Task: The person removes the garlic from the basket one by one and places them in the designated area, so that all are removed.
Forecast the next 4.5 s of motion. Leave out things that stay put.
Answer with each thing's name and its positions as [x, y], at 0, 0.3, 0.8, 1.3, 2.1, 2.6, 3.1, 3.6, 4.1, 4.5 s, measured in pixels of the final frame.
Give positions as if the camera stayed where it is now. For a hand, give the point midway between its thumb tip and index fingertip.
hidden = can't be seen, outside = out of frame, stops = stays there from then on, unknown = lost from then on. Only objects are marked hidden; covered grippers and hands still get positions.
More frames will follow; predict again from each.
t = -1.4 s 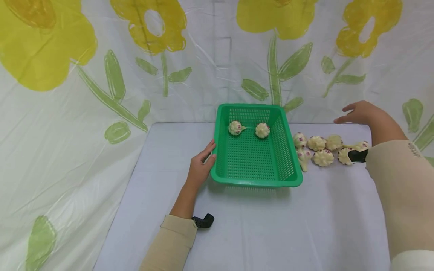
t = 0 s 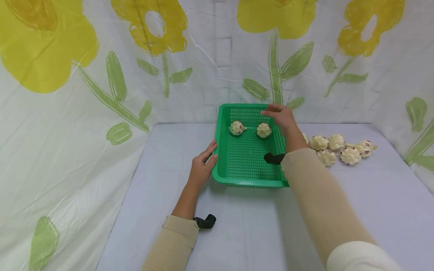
white garlic bulb with purple marks: [264, 130] [264, 130] [260, 129] [258, 129] [257, 128] [256, 129] [255, 130] [255, 124] [253, 114] [267, 100]
right hand: [262, 108] [259, 114] [256, 124] [255, 126] [253, 127] [252, 127] [251, 128] [249, 122] [248, 111] [259, 99]

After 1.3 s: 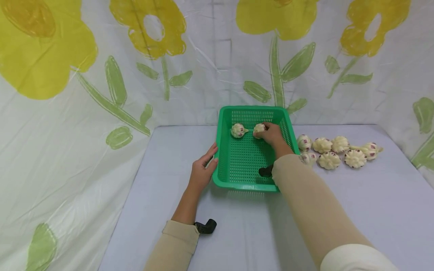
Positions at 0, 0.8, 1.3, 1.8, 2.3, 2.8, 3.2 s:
white garlic bulb with purple marks: [260, 131] [258, 131] [258, 131] [257, 132] [256, 126] [254, 116] [267, 103]
right hand: [256, 128] [254, 130] [253, 129] [252, 130] [251, 124] [249, 114] [259, 101]

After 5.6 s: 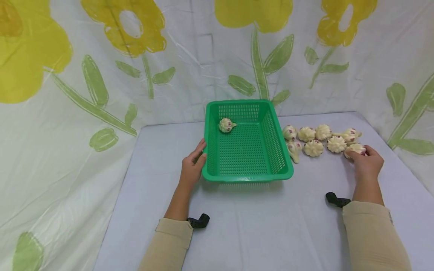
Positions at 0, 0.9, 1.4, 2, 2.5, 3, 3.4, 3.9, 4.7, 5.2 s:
right hand: [352, 147] [353, 135] [316, 128] [267, 117] [238, 117] [235, 110] [234, 118] [232, 123] [221, 128] [217, 131]

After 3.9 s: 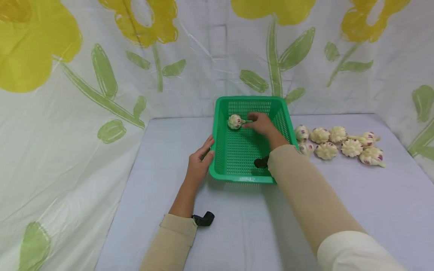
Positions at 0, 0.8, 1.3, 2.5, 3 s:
white garlic bulb with purple marks: [235, 122] [231, 126] [230, 128] [232, 122] [238, 110]
right hand: [242, 120] [230, 125] [226, 128] [228, 123] [232, 112]

